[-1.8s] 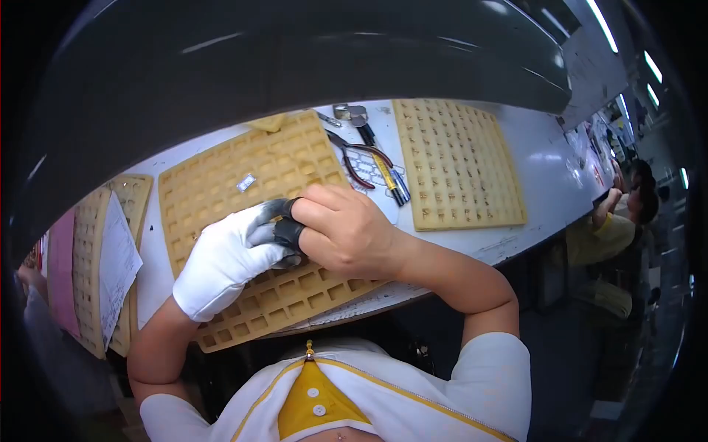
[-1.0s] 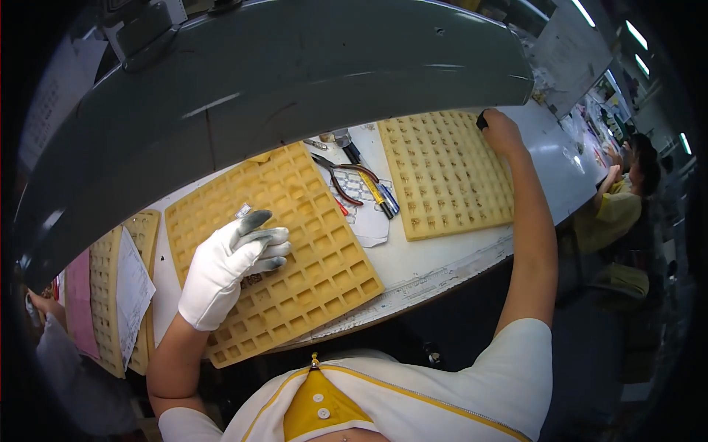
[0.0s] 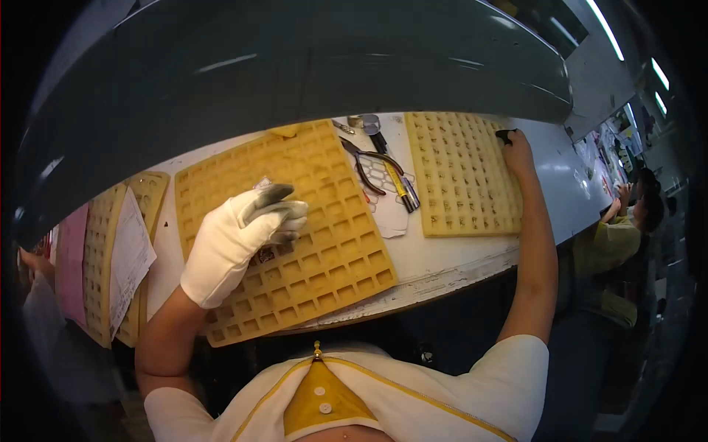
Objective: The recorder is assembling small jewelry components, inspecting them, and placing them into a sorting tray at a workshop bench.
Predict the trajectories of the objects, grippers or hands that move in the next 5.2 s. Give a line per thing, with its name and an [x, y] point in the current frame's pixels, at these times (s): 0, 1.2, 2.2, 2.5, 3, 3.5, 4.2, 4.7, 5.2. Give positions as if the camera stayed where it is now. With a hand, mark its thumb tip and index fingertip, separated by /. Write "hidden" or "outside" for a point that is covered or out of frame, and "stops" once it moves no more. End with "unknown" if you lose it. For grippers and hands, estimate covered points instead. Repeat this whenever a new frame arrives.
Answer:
left hand: [277, 210]/[286, 189] [253, 152]/[262, 140] [269, 138]/[279, 136] [270, 140]/[279, 145] [269, 140]/[279, 146] [271, 139]/[280, 146] [270, 142]/[277, 151] [281, 154]/[295, 176] [296, 167]/[321, 183]
right hand: [509, 144]/[507, 135] [303, 255]/[297, 251] [303, 239]/[291, 235] [314, 241]/[298, 234] [306, 238]/[295, 228] [309, 235]/[297, 227] [331, 200]/[315, 193] [355, 164]/[342, 151] [350, 201]/[330, 187]

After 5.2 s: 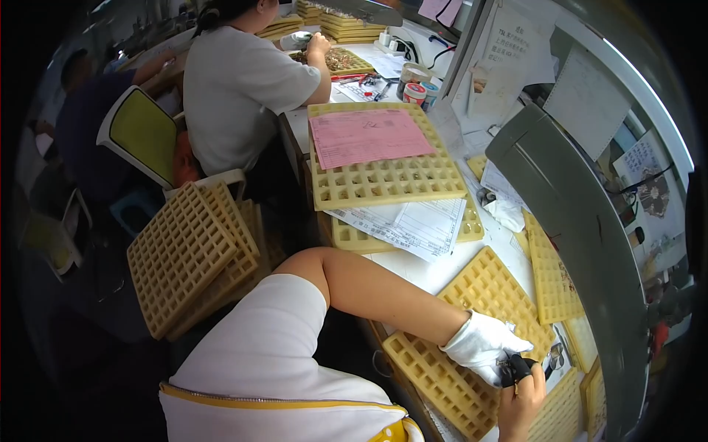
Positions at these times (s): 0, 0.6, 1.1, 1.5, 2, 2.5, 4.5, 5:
left hand: [528, 341]/[524, 360] [524, 345]/[519, 364] [528, 347]/[521, 364] [529, 352]/[520, 369] [511, 388]/[544, 368] [503, 390]/[513, 385] [520, 366]/[515, 367] [513, 369]/[508, 378]
right hand: [507, 379]/[510, 361] [509, 375]/[514, 365] [512, 373]/[515, 362] [507, 372]/[512, 363] [502, 401]/[510, 392] [500, 410]/[508, 404] [518, 385]/[523, 385] [517, 376]/[521, 371]

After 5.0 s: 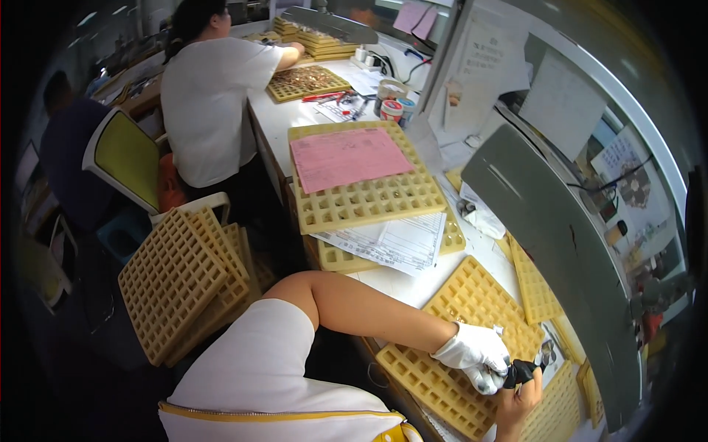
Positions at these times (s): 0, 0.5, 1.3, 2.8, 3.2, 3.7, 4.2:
left hand: [506, 367]/[503, 375] [504, 357]/[499, 367] [500, 362]/[494, 368] [496, 367]/[490, 373] [497, 367]/[489, 374] [501, 363]/[492, 375] [508, 340]/[500, 363]
right hand: [512, 372]/[515, 367] [508, 369]/[513, 356] [492, 376]/[505, 359] [501, 372]/[498, 365] [504, 370]/[497, 365] [498, 375]/[501, 365] [501, 377]/[508, 366]

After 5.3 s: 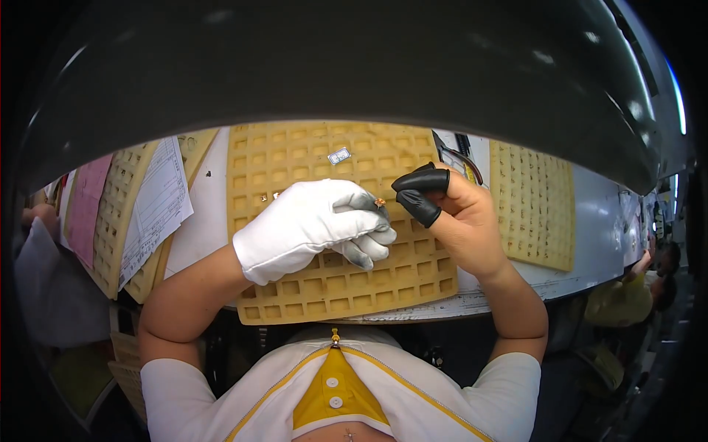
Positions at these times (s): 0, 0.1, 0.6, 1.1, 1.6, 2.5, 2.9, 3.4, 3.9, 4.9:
small gold stud earring: [381, 202] [380, 202] [383, 207] [384, 204] [387, 203] [378, 217] [391, 210] hidden hidden hidden
left hand: [374, 213]/[381, 215] [375, 214]/[381, 216] [379, 215]/[385, 216] [382, 224]/[386, 223] [377, 224]/[388, 222] [377, 220]/[386, 229] [388, 213]/[400, 217] [400, 217]/[410, 221] [420, 184]/[419, 180] [419, 167]/[416, 169]
right hand: [408, 206]/[397, 190] [409, 205]/[398, 189] [413, 218]/[395, 197] [404, 220]/[394, 204] [402, 212]/[387, 205] [392, 232]/[390, 207] [417, 230]/[406, 210] [458, 187]/[462, 179] [461, 174]/[462, 166] [448, 167]/[447, 157]

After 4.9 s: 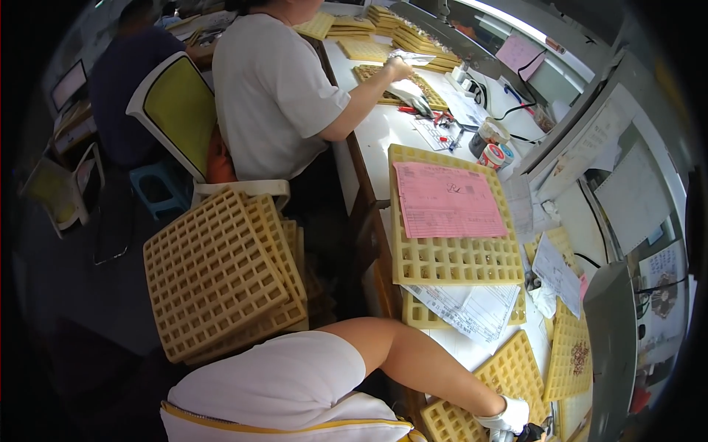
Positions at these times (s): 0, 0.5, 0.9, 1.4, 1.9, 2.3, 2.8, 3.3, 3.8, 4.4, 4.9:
left hand: [510, 425]/[506, 423] [522, 429]/[519, 427] [522, 431]/[517, 430] [523, 431]/[515, 438] [522, 424]/[516, 432] [520, 426]/[511, 436] [527, 413]/[516, 419] [520, 404]/[512, 406] [522, 387]/[517, 390] stops
right hand: [510, 436]/[514, 431] [523, 440]/[530, 431] outside/[528, 436] outside/[529, 436] outside/[522, 440] outside/[545, 441] outside outside outside outside outside

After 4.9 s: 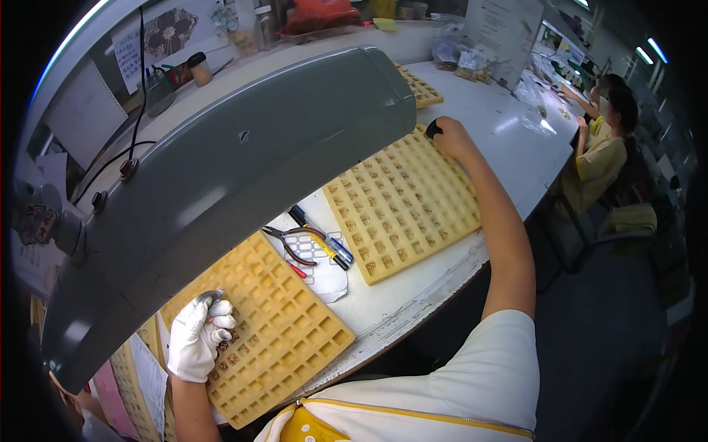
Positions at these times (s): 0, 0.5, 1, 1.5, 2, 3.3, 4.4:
small gold stud earring: hidden hidden hidden hidden [231, 318] hidden [252, 311]
left hand: [202, 301]/[216, 295] [203, 303]/[217, 296] [203, 301]/[219, 294] [203, 301]/[219, 292] [191, 291]/[235, 287] [228, 320]/[253, 304] [240, 321]/[260, 323]
right hand: [434, 135]/[438, 130] [433, 135]/[435, 131] [443, 137]/[442, 131] [443, 134]/[437, 132] [289, 252]/[276, 248] [256, 301]/[241, 298] [266, 310]/[249, 312]

